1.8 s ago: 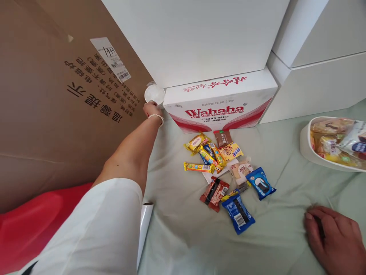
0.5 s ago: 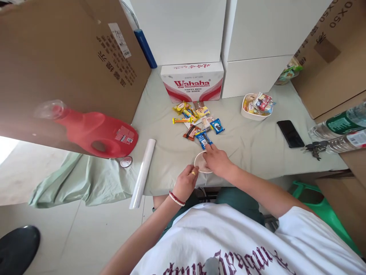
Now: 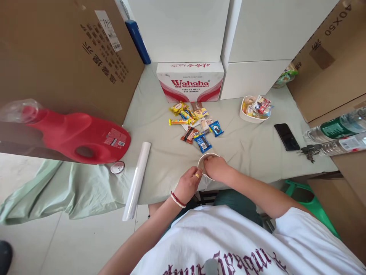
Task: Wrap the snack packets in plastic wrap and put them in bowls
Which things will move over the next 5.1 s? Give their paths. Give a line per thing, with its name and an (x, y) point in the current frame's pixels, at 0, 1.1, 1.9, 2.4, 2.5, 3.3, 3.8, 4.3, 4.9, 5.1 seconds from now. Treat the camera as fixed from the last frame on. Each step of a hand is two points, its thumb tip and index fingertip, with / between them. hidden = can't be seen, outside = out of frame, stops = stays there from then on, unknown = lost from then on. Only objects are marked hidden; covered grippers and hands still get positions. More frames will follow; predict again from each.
white paper cup with blue pattern: (207, 166) (209, 168) (287, 126) (301, 56) (298, 61) stops
clear plastic wrap sheet: hidden hidden hidden hidden hidden hidden (238, 158) (227, 169) (218, 163) (219, 165)
left hand: (200, 175)/(204, 172) (179, 183)/(182, 172) (183, 167)/(184, 164) (182, 167)/(185, 164) (182, 167)/(185, 164) (182, 168)/(184, 166) (217, 167)/(216, 168) (223, 170)/(223, 171) (193, 164)/(190, 163) (205, 171)/(202, 157)

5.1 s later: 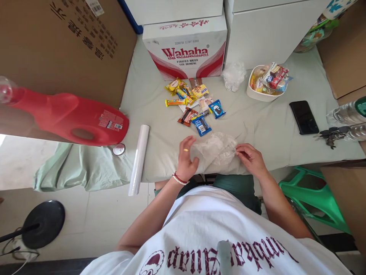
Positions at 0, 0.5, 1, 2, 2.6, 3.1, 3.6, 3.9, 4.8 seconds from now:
clear plastic wrap sheet: (216, 150) (226, 151) (213, 153) (220, 151) stops
blue cookie packet: (217, 108) (217, 108) (217, 108) (217, 108) (217, 108) (217, 108) (219, 110) (206, 151) (197, 151)
left hand: (201, 155)/(198, 141) (211, 147)/(206, 147) (188, 141)/(189, 145) (202, 153)/(204, 145) (191, 147)/(194, 145) (199, 162)/(195, 145) (200, 162)/(196, 145) unknown
right hand: (237, 153)/(235, 153) (249, 149)/(244, 148) (228, 148)/(228, 150) (220, 144)/(218, 132) (236, 169)/(229, 173) (237, 127)/(236, 126) (218, 118)/(218, 104) (214, 155)/(207, 144) (210, 130)/(211, 129)

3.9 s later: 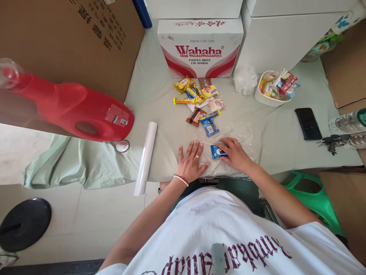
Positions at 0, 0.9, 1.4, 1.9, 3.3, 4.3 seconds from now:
blue cookie packet: (218, 151) (226, 151) (226, 151) (226, 151) hidden hidden
blue cookie packet: (210, 127) (210, 127) (216, 118) (216, 147) (222, 149) (222, 149)
right hand: (222, 156)/(215, 145) (220, 131)/(220, 130) (214, 114)/(219, 113) (219, 154)/(217, 152) (242, 176)/(235, 170) unknown

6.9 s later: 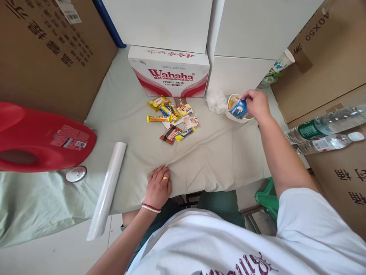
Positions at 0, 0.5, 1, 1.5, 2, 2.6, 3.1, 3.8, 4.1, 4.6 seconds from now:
clear plastic wrap sheet: (238, 109) (234, 109) (242, 107) (251, 105) (251, 109) stops
clear plastic wrap sheet: hidden hidden hidden (222, 114) (222, 114) (222, 114) (222, 114) (226, 93) (219, 129) (195, 176)
blue cookie packet: (238, 109) (234, 109) (242, 107) (251, 105) (251, 109) stops
white bowl of snacks: (239, 112) (239, 112) (248, 105) (249, 104) stops
left hand: (167, 178)/(173, 173) (166, 179)/(172, 173) (166, 179)/(171, 174) (166, 178)/(170, 176) (166, 178)/(170, 175) (166, 178)/(170, 175) (166, 178)/(171, 175) (166, 179)/(171, 175) (167, 180)/(169, 177) (195, 171)/(192, 161)
right hand: (245, 98)/(239, 100) (225, 98)/(226, 98) (226, 105)/(222, 99) (242, 117)/(243, 111) (250, 113)/(253, 104) (251, 110)/(250, 103) (233, 115)/(235, 101) (238, 94)/(238, 96) (233, 137)/(235, 136) (204, 174)/(206, 177)

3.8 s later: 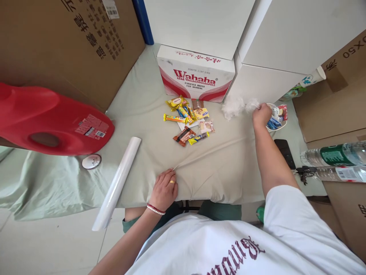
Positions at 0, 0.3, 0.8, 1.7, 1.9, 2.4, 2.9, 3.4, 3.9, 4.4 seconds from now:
clear plastic wrap sheet: (252, 105) (248, 147) (211, 190) (212, 221) (216, 219) (215, 205) (197, 196) (200, 208) (194, 208) (199, 211)
left hand: (174, 181)/(180, 178) (175, 184)/(178, 181) (206, 180)/(203, 169) (208, 186)/(203, 163) (203, 179)/(200, 175) (192, 171)/(190, 169) (198, 175)/(199, 180) (190, 183)/(189, 182) (183, 186)/(186, 184) (203, 184)/(199, 185)
right hand: (258, 106)/(257, 107) (249, 150)/(251, 149) (216, 187)/(217, 188) (219, 183)/(217, 191) (226, 183)/(222, 192) (229, 186)/(222, 190) (212, 193)/(205, 186) (232, 180)/(219, 181) (205, 195)/(200, 189) (200, 191)/(195, 186)

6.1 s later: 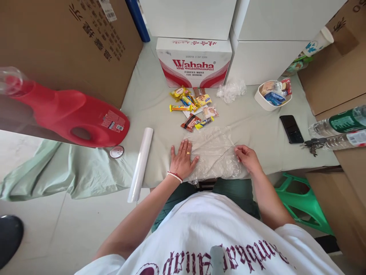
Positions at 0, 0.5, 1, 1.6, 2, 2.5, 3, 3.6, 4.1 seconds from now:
pale pink snack packet: (210, 112) (210, 112) (211, 108) (213, 144) (202, 151) (202, 150) (201, 150) (203, 154) (207, 154)
left hand: (197, 156)/(192, 142) (195, 162)/(187, 145) (194, 161)/(187, 144) (195, 161)/(187, 145) (195, 161)/(187, 145) (195, 161)/(187, 144) (195, 161)/(187, 144) (195, 161)/(186, 144) (185, 176)/(195, 160)
right hand: (235, 149)/(235, 150) (238, 136)/(236, 138) (216, 114)/(214, 107) (213, 142)/(210, 145) (204, 145)/(207, 153) (223, 155)/(222, 150) (208, 156)/(202, 143) (205, 157)/(200, 152) (223, 180)/(220, 170)

